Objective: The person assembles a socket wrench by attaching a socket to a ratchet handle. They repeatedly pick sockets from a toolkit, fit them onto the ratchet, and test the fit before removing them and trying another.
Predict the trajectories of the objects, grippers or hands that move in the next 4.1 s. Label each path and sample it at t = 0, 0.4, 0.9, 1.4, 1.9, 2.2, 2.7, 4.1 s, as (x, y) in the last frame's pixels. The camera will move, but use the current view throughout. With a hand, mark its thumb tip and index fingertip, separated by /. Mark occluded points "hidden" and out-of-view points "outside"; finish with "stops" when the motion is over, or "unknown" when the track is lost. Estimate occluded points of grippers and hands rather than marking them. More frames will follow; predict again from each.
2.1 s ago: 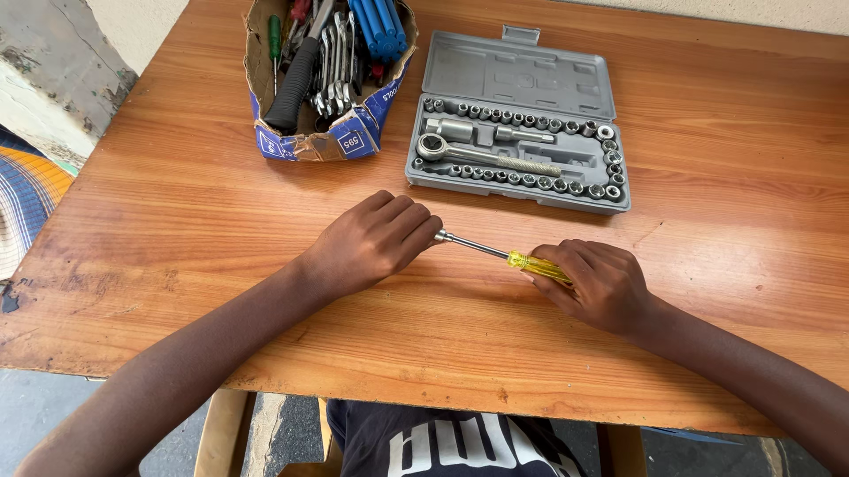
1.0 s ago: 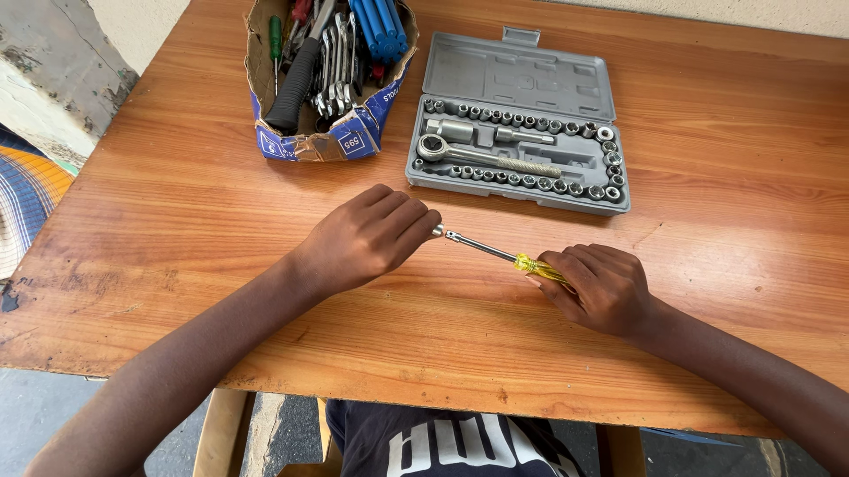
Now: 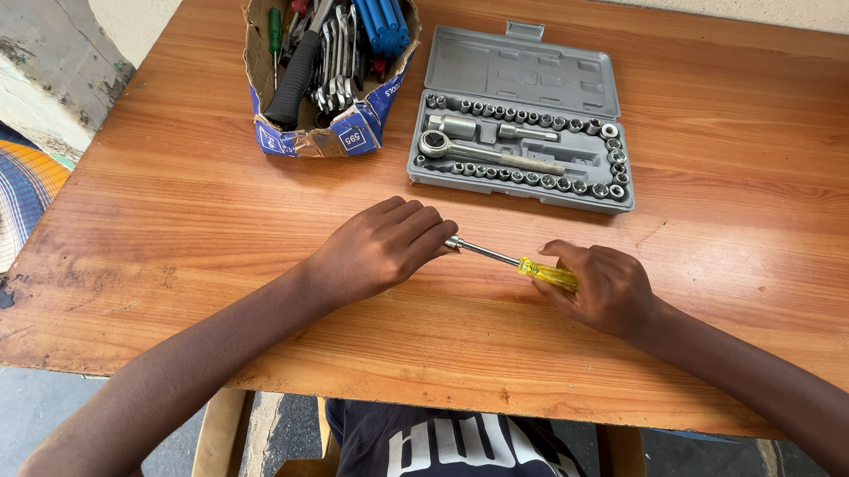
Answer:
small chrome socket: (451, 241) (456, 241) (450, 237) (452, 234) (450, 237) (450, 233) hidden (468, 103)
left hand: (446, 252)/(446, 228) (457, 260)/(462, 226) (446, 250)/(455, 227) (451, 248)/(451, 226) (445, 250)/(452, 228) (435, 244)/(441, 226) (425, 206)/(441, 181) (463, 106)/(460, 96)

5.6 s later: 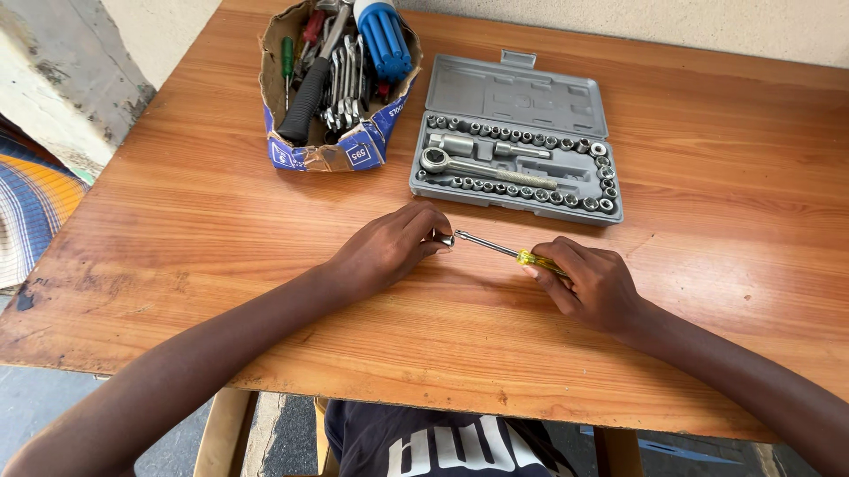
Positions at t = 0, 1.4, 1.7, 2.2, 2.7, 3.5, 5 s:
yellow-handled socket driver: (523, 257) (521, 269) (521, 268) (512, 266) (520, 262) (514, 281) (512, 268)
small chrome socket: (444, 240) (451, 254) (455, 251) (430, 252) (450, 248) (442, 270) (433, 266)
left hand: (439, 248)/(440, 228) (446, 263)/(451, 248) (431, 259)/(452, 243) (420, 264)/(440, 240) (425, 253)/(448, 229) (432, 280)/(441, 262) (420, 274)/(429, 247)
right hand: (533, 270)/(539, 254) (529, 281)/(533, 267) (533, 276)/(531, 264) (522, 282)/(530, 254) (522, 281)/(535, 256) (519, 295)/(531, 268) (518, 285)/(523, 262)

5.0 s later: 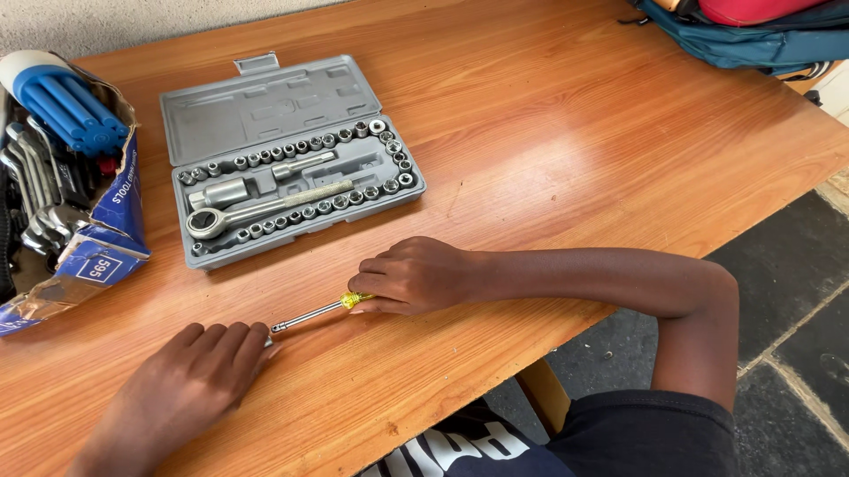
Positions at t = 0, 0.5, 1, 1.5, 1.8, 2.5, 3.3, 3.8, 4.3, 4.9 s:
yellow-handled socket driver: (349, 301) (349, 299) (349, 301) (350, 300) (348, 301) (340, 303) (342, 300) (338, 296) (340, 299) (329, 314)
small chrome socket: (268, 342) (271, 329) (277, 335) (275, 336) (275, 332) (266, 332) (267, 330) (262, 327) (266, 329) (251, 344)
tan pen with blue ends: hidden hidden hidden (373, 102) (373, 102) (373, 102) (409, 100) (426, 99) (443, 107) (384, 246)
left hand: (257, 360)/(253, 325) (240, 352)/(253, 316) (237, 360)/(263, 316) (254, 354)/(251, 338) (252, 351)/(250, 327) (263, 341)/(245, 336) (265, 341)/(248, 330) (259, 338)/(247, 328) (263, 342)/(245, 340) (252, 357)/(232, 349)
right hand: (362, 314)/(357, 288) (359, 315)/(358, 290) (360, 316)/(354, 289) (361, 317)/(357, 289) (358, 315)/(352, 289) (408, 142)/(395, 137) (411, 140)/(390, 104) (454, 132)/(418, 107) (435, 107)/(436, 96) (382, 249)/(389, 233)

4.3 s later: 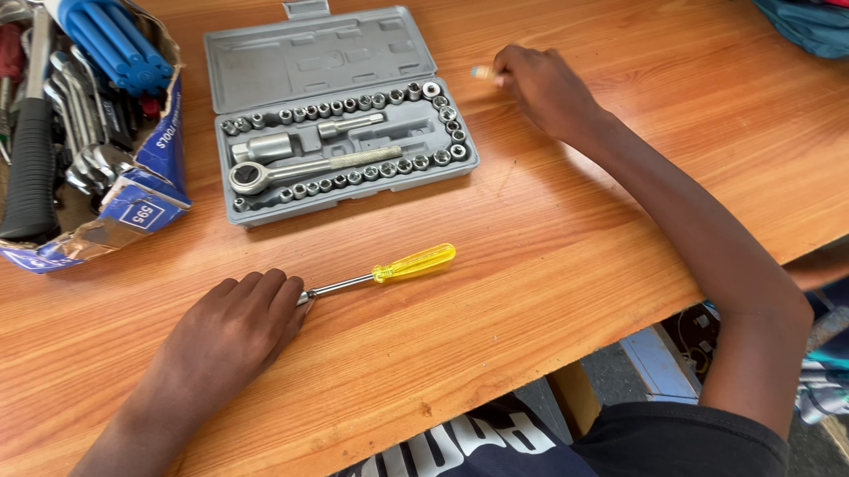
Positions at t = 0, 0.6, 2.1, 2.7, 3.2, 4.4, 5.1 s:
yellow-handled socket driver: (381, 274) (363, 295) stops
small chrome socket: (304, 297) (289, 311) hidden hidden hidden hidden hidden
tan pen with blue ends: (511, 77) (455, 225) (441, 262) (435, 262) (430, 262) (431, 249) (432, 252)
left hand: (300, 310)/(283, 306) (289, 324)/(270, 313) (282, 309)/(267, 288) (271, 311)/(266, 292) (271, 317)/(265, 298) (267, 321)/(276, 302) (272, 320)/(274, 298)
right hand: (497, 78)/(499, 66) (434, 227)/(448, 210) (430, 254)/(433, 255) (425, 253)/(428, 252) (421, 260)/(422, 250) (436, 243)/(416, 231) (426, 240)/(413, 234)

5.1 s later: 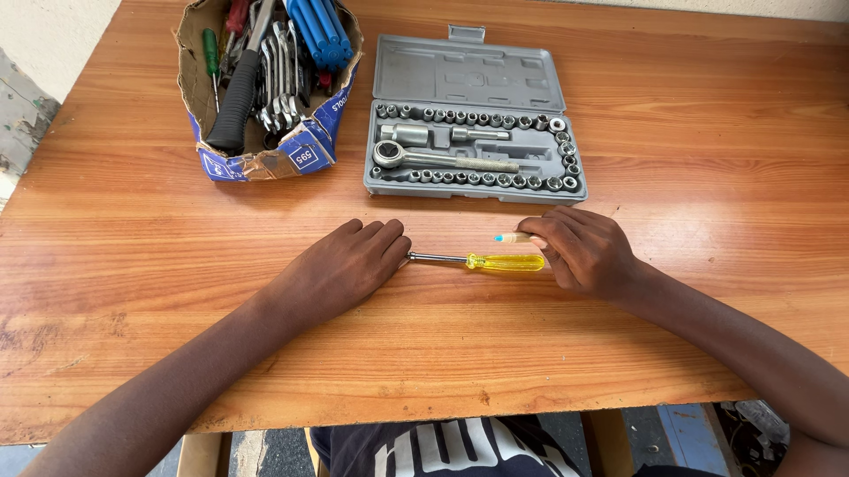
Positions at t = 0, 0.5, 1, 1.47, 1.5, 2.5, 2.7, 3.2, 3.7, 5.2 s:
tan pen with blue ends: (557, 237) (556, 229) (554, 233) (566, 209) (566, 210) (568, 206) (566, 195) (582, 172) (661, 128) (606, 159)
left hand: (385, 264)/(393, 247) (395, 269)/(394, 251) (398, 268)/(393, 250) (409, 284)/(400, 252) (414, 287)/(405, 249) (433, 315)/(454, 272) (435, 313)/(455, 272) (435, 313)/(453, 270) (430, 312)/(443, 269) (339, 294)/(330, 274)
right hand: (533, 238)/(526, 228) (537, 226)/(525, 217) (533, 231)/(522, 223) (537, 223)/(531, 201) (535, 225)/(531, 205) (538, 218)/(510, 208) (534, 211)/(512, 202) (549, 184)/(526, 175) (628, 126)/(600, 119) (590, 163)/(591, 143)

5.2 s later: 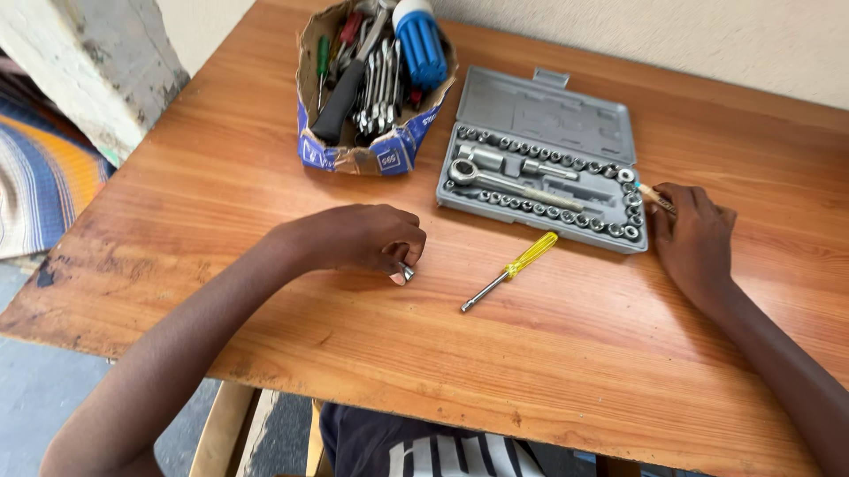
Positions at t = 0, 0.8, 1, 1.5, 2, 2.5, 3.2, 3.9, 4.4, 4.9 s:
yellow-handled socket driver: (511, 272) (511, 272) (511, 272) (522, 267) (542, 268) (557, 246) (564, 230) (559, 241) (556, 246) (544, 265)
small chrome socket: (407, 273) hidden hidden hidden hidden hidden (519, 138) stops
small chrome socket: (504, 143) (504, 143) (504, 143) (504, 143) (504, 143) (511, 141) (487, 215) (482, 234) (479, 238) (489, 245)
tan pen with blue ends: (677, 209) (706, 218) stops
left hand: (405, 281)/(401, 261) (489, 128)/(503, 130) (492, 130)/(501, 132) (491, 130)/(502, 133) (504, 141)/(511, 131) (501, 130)/(508, 127) (488, 224)/(493, 210) (491, 250)/(487, 228) (489, 251)/(483, 231) (492, 249)/(490, 241)
right hand: (658, 211)/(662, 192) (566, 297)/(545, 266) (565, 296)/(550, 265) (567, 290)/(554, 262) (583, 271)/(570, 251) (596, 259)/(587, 237) (600, 242)/(596, 223) (595, 255)/(588, 235) (594, 259)/(585, 238) (586, 266)/(572, 255)

